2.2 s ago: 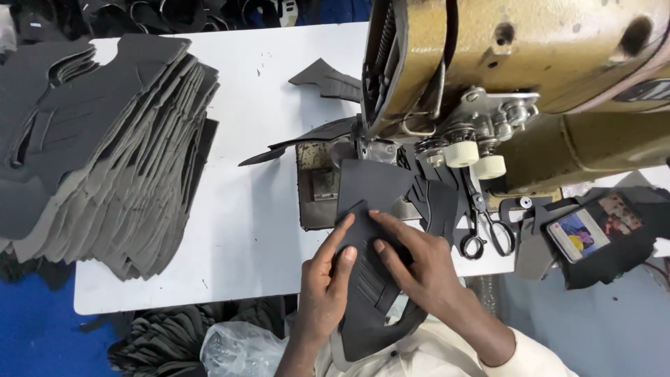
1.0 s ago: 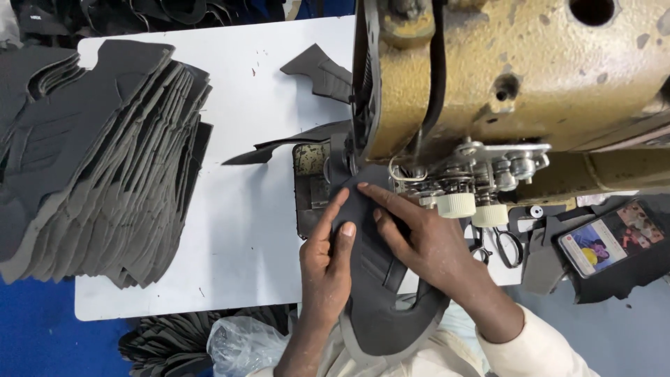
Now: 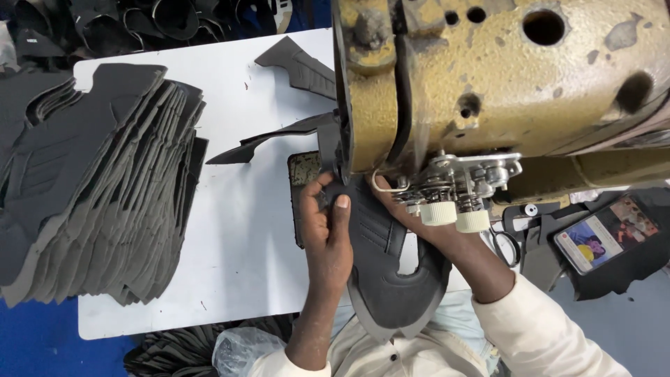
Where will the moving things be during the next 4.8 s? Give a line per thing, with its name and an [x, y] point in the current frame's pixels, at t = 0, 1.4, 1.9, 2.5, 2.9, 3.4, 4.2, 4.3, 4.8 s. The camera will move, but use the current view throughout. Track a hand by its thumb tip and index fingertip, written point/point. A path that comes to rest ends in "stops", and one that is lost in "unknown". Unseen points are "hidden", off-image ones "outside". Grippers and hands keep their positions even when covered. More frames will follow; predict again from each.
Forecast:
dark grey shoe upper: [316, 119] [316, 119] [307, 100] [242, 35] [234, 39] [235, 20] hidden hidden hidden
dark grey shoe upper: [379, 232] [383, 219] [382, 213] [382, 213] [382, 213] [382, 213] [377, 225] stops
black-handled scissors: [496, 239] [484, 228] [485, 228] [418, 189] [402, 191] [472, 211] [488, 234] stops
left hand: [341, 198]/[329, 176] [337, 183]/[320, 154] [306, 112]/[318, 129] [297, 46]/[312, 33] [297, 53]/[314, 41] [273, 39]/[291, 19] [354, 231]/[326, 194] [354, 237]/[337, 205] [340, 236]/[344, 209]
right hand: [421, 162]/[393, 157] [485, 261]/[499, 225] [462, 243]/[477, 205] [413, 200]/[444, 187] [400, 196]/[412, 168] [467, 222]/[480, 200] [435, 255]/[440, 217] [399, 258]/[405, 213] [391, 258]/[391, 236]

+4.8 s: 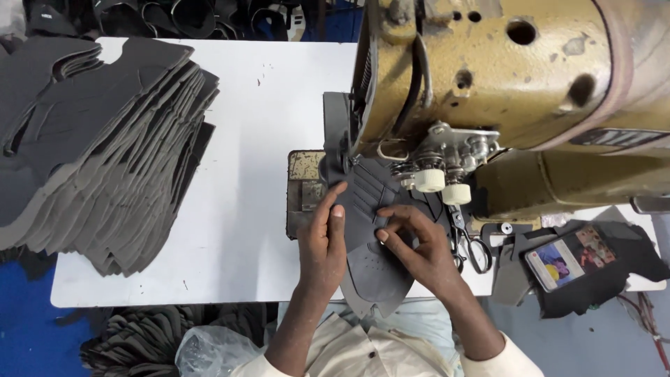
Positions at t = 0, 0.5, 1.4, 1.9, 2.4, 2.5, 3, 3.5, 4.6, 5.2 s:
dark grey shoe upper: [366, 209] [364, 207] [365, 199] [366, 201] [361, 206] [359, 207] [343, 203] [331, 196] [323, 187] [332, 186]
left hand: [338, 205]/[343, 184] [333, 197]/[339, 178] [334, 160]/[330, 144] [341, 148]/[335, 134] [350, 181]/[331, 151] [350, 181]/[333, 153] [338, 161]/[333, 149] [339, 164]/[323, 144] [337, 147]/[337, 129] [342, 146]/[341, 129]
right hand: [381, 235]/[383, 215] [377, 225]/[373, 213] [385, 195]/[381, 186] [386, 193]/[384, 183] [397, 212]/[379, 185] [400, 217]/[380, 191] [387, 224]/[368, 190] [383, 216]/[359, 174] [377, 211]/[358, 172] [391, 213]/[388, 216]

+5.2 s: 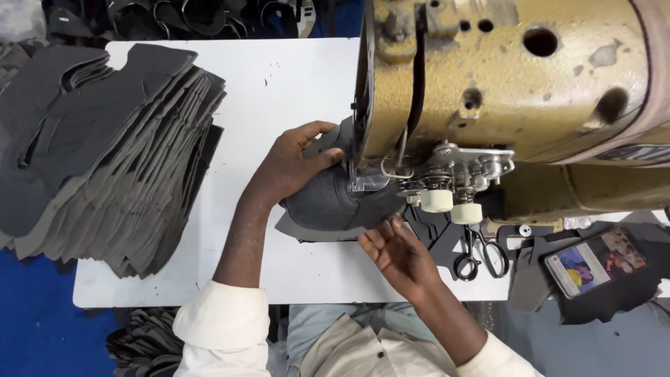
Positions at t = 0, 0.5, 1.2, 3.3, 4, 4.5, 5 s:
dark grey shoe upper: [337, 188] [358, 199] [366, 189] [350, 176] [325, 168] [317, 173] [311, 170]
left hand: [343, 154]/[343, 135] [342, 173]/[337, 154] [344, 170]/[336, 155] [327, 163]/[324, 150] [346, 190]/[335, 176] [336, 193]/[331, 189] [331, 185]/[319, 177]
right hand: [397, 221]/[394, 224] [442, 212]/[449, 194] [459, 173]/[461, 163] unknown

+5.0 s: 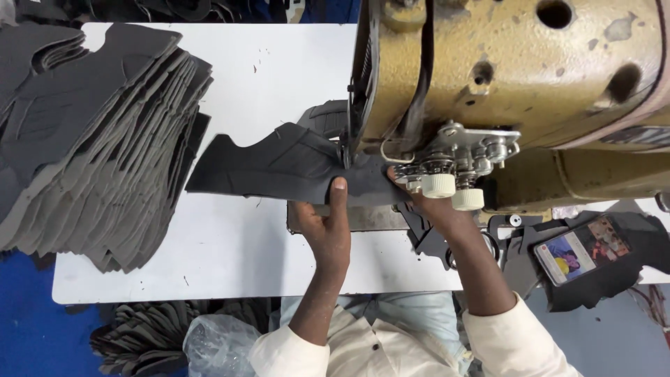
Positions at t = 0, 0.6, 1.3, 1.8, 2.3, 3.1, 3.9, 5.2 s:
dark grey shoe upper: [319, 168] [324, 134] [327, 131] [332, 166] stops
dark grey shoe upper: [52, 105] [52, 105] [52, 105] [86, 120] [49, 152] [308, 290] [278, 314] [266, 305]
small ribbed grey overlay panel: hidden hidden hidden hidden hidden [459, 207] [383, 252] [263, 291]
left hand: [339, 183]/[326, 176] [333, 154]/[329, 141] [337, 151]/[328, 133] [106, 212]/[44, 198] [86, 278]/[47, 278] [290, 326]/[262, 317] [286, 326]/[275, 317] [279, 332]/[282, 327]
right hand: [392, 174]/[402, 173] [393, 185]/[392, 175] [415, 169]/[417, 155] [472, 243]/[475, 218] [469, 230]/[452, 196] [474, 209]/[453, 177] [414, 278]/[412, 271] [309, 306]/[307, 295]

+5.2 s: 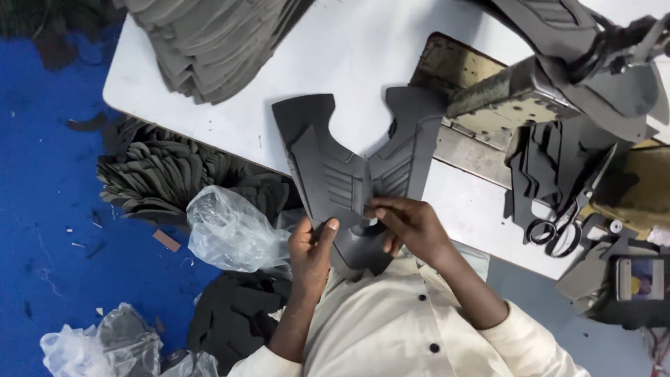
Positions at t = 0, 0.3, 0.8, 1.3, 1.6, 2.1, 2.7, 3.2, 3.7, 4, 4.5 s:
dark grey shoe upper: [361, 183] [363, 182] [358, 183] [357, 183] [359, 183] [360, 184] [360, 187] [387, 207] [454, 209] [460, 212] [476, 211]
small ribbed grey overlay panel: [333, 178] [331, 180] [325, 177] [322, 180] [324, 180] [325, 182] [326, 186] [374, 222] [432, 224] [448, 222] [474, 215]
left hand: [334, 223]/[334, 222] [336, 224]/[335, 220] [342, 220]/[331, 212] [343, 221]/[329, 209] [344, 223]/[332, 212] [315, 199]/[315, 193] [309, 185]/[307, 178] [357, 214]/[356, 202] [413, 221]/[403, 187] [435, 216]/[440, 194] [466, 206]/[469, 178]
right hand: [380, 211]/[373, 201] [364, 223]/[363, 215] [374, 215]/[367, 206] [367, 215]/[361, 205] [357, 222]/[357, 213] [356, 222]/[358, 214] [356, 223]/[360, 213] [420, 233]/[405, 181] [454, 234]/[476, 207] [471, 226]/[486, 191] [500, 212]/[511, 177]

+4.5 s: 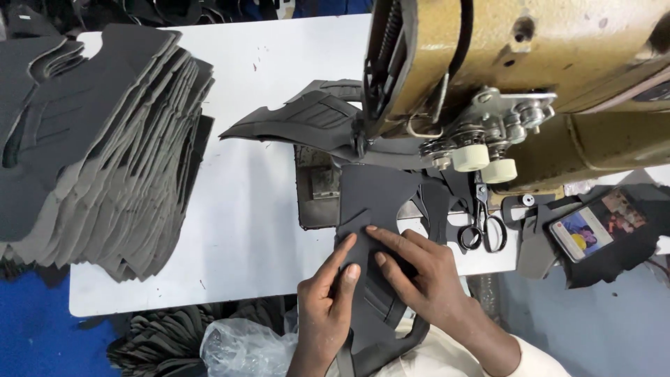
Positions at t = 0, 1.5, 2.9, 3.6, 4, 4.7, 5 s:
dark grey shoe upper: [330, 124] [330, 124] [330, 124] [302, 68] outside outside hidden
dark grey shoe upper: [377, 257] [380, 227] [377, 202] stops
small ribbed grey overlay panel: [368, 267] [376, 215] [369, 184] [377, 174] stops
black-handled scissors: [482, 207] [482, 207] [482, 207] [474, 210] [472, 205] [447, 184] [476, 211]
left hand: [356, 265]/[352, 235] [355, 194]/[348, 172] [337, 152]/[321, 133] [299, 68]/[311, 72] outside outside [299, 144]/[286, 127]
right hand: [382, 258]/[375, 225] [380, 180]/[375, 162] [385, 157]/[388, 137] [470, 240]/[487, 208] [457, 221]/[480, 188] [442, 201]/[454, 175] [476, 240]/[489, 219]

